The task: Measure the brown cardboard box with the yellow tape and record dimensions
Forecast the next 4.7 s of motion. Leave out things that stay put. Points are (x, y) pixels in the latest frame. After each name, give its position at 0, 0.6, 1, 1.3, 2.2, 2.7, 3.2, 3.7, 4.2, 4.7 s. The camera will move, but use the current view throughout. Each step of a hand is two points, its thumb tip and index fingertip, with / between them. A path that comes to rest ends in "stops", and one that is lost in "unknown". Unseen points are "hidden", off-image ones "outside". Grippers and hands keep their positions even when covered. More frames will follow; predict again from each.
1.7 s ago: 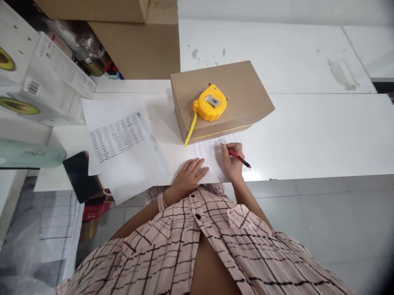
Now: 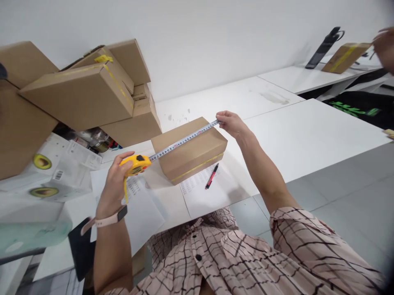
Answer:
yellow tape measure: (136, 165) (146, 158) (152, 166) (219, 205) (203, 196) (166, 184) (164, 172) (212, 195) (221, 193) (223, 193)
brown cardboard box with yellow tape strip: (190, 151) (190, 151) (190, 151) (190, 151) (190, 151) (188, 145) (188, 137) stops
left hand: (135, 160)/(135, 153) (143, 155)/(145, 151) (152, 168)/(152, 157) (223, 214)/(220, 192) (207, 203)/(204, 179) (171, 191)/(165, 170) (170, 175)/(163, 156) (220, 200)/(212, 187) (232, 197)/(221, 184) (231, 197)/(221, 184)
right hand: (214, 116)/(219, 115) (206, 126)/(216, 131) (210, 118)/(218, 124) (187, 117)/(195, 119) (189, 100)/(192, 109) (217, 131)/(217, 123) (202, 112)/(198, 114) (199, 108)/(198, 116) (194, 108)/(199, 113) (193, 112)/(198, 115)

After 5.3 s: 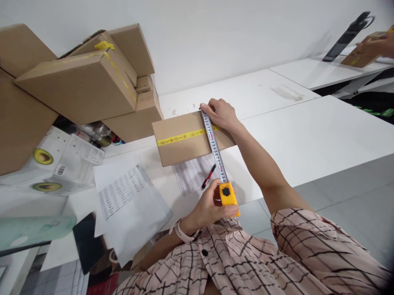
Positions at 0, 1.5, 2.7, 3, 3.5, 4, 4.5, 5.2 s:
yellow tape measure: (228, 198) (135, 174) (187, 207) (170, 164) (173, 139) stops
red and black pen: (209, 176) (209, 176) (226, 185) (275, 183) (229, 184) (214, 178) (212, 180) (212, 182)
left hand: (239, 210)/(230, 189) (147, 179)/(128, 168) (194, 220)/(184, 184) (182, 177)/(167, 149) (180, 144)/(173, 130) (214, 217)/(207, 197) stops
right hand: (201, 103)/(205, 110) (217, 163)/(218, 156) (213, 184)/(211, 187) (272, 170)/(245, 169) (211, 179)/(213, 187) (197, 179)/(204, 181) (197, 181)/(205, 185) (197, 182)/(205, 186)

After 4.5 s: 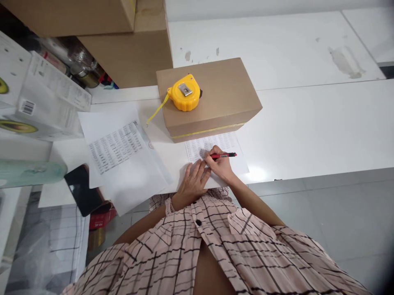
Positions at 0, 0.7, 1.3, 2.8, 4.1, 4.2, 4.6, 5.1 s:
yellow tape measure: (185, 93) (185, 93) (185, 93) (185, 93) (185, 93) (185, 93) (185, 93) (215, 151)
red and black pen: (221, 155) (219, 157) (218, 157) (221, 156) (233, 165) (236, 166) stops
left hand: (211, 187)/(209, 168) (213, 187)/(208, 168) (211, 187)/(209, 168) (212, 187)/(209, 168) (211, 187)/(208, 169) (209, 188)/(207, 170) (185, 124)/(173, 108) (220, 160)/(210, 128)
right hand: (204, 153)/(212, 159) (204, 153)/(212, 159) (205, 154)/(212, 159) (208, 154)/(214, 157) (222, 150)/(224, 153) (231, 153)/(229, 150) (241, 154)/(234, 144) (248, 146)/(227, 137)

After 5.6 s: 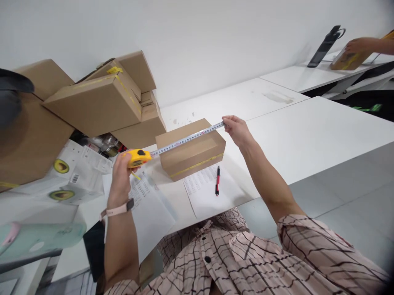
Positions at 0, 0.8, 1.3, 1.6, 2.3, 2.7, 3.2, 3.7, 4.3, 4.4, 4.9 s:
yellow tape measure: (138, 158) (145, 154) (175, 183) (209, 182) (181, 200) (160, 177) (172, 165) (205, 185) (208, 185) (208, 186) (190, 203)
brown cardboard box with yellow tape strip: (190, 149) (190, 149) (190, 149) (190, 149) (190, 149) (188, 146) (184, 137) (181, 136) (180, 135) (181, 135) (180, 142)
left hand: (130, 154)/(133, 153) (141, 148)/(144, 150) (179, 192)/(178, 171) (214, 181)/(214, 175) (190, 209)/(181, 181) (166, 180)/(159, 166) (182, 171)/(171, 155) (213, 191)/(205, 177) (216, 192)/(206, 177) (216, 193)/(206, 177) (202, 211)/(185, 188)
right hand: (220, 119)/(223, 120) (208, 130)/(212, 132) (207, 108)/(210, 114) (182, 120)/(185, 124) (217, 98)/(211, 106) (211, 137)/(211, 129) (195, 111)/(192, 117) (187, 104)/(191, 116) (186, 110)/(191, 115) (186, 109)/(190, 114) (185, 115)/(191, 120)

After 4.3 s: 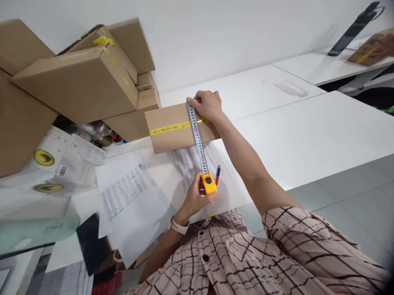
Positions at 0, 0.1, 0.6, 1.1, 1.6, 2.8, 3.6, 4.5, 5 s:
yellow tape measure: (209, 184) (209, 185) (190, 205) (199, 222) (205, 218) (181, 151) stops
brown cardboard box with yellow tape strip: (181, 127) (181, 127) (180, 136) (190, 144) stops
red and black pen: (217, 175) (217, 175) (217, 175) (217, 175) (217, 175) (229, 184) (221, 183) stops
left hand: (218, 194)/(208, 176) (217, 194)/(207, 175) (202, 217)/(185, 189) (206, 235)/(197, 202) (212, 235)/(196, 196) (195, 163)/(182, 142) (221, 215)/(212, 194) stops
right hand: (189, 98)/(194, 104) (189, 97)/(194, 104) (188, 104)/(195, 110) (248, 139)/(224, 131) (216, 196)/(210, 201) (233, 185)/(225, 180) (205, 181)/(209, 181) (206, 181)/(213, 185) (207, 180)/(213, 184)

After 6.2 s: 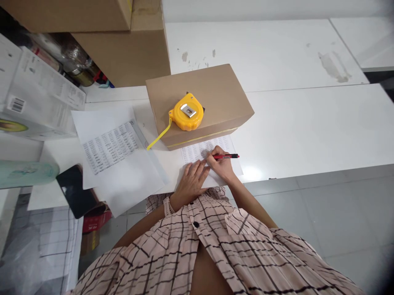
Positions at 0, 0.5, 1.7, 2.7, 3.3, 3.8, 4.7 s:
yellow tape measure: (188, 112) (188, 112) (188, 112) (180, 145) (119, 107) (131, 106) (232, 168)
left hand: (213, 189)/(208, 168) (213, 188)/(208, 167) (200, 176)/(201, 169) (181, 153)/(173, 119) (106, 97)/(118, 103) (120, 92)/(130, 102) (250, 173)/(234, 158)
right hand: (207, 154)/(214, 159) (208, 153)/(214, 159) (236, 158)/(228, 148) (251, 116)/(239, 131) (235, 77)/(235, 91) (234, 78)/(241, 94) (187, 64)/(199, 75)

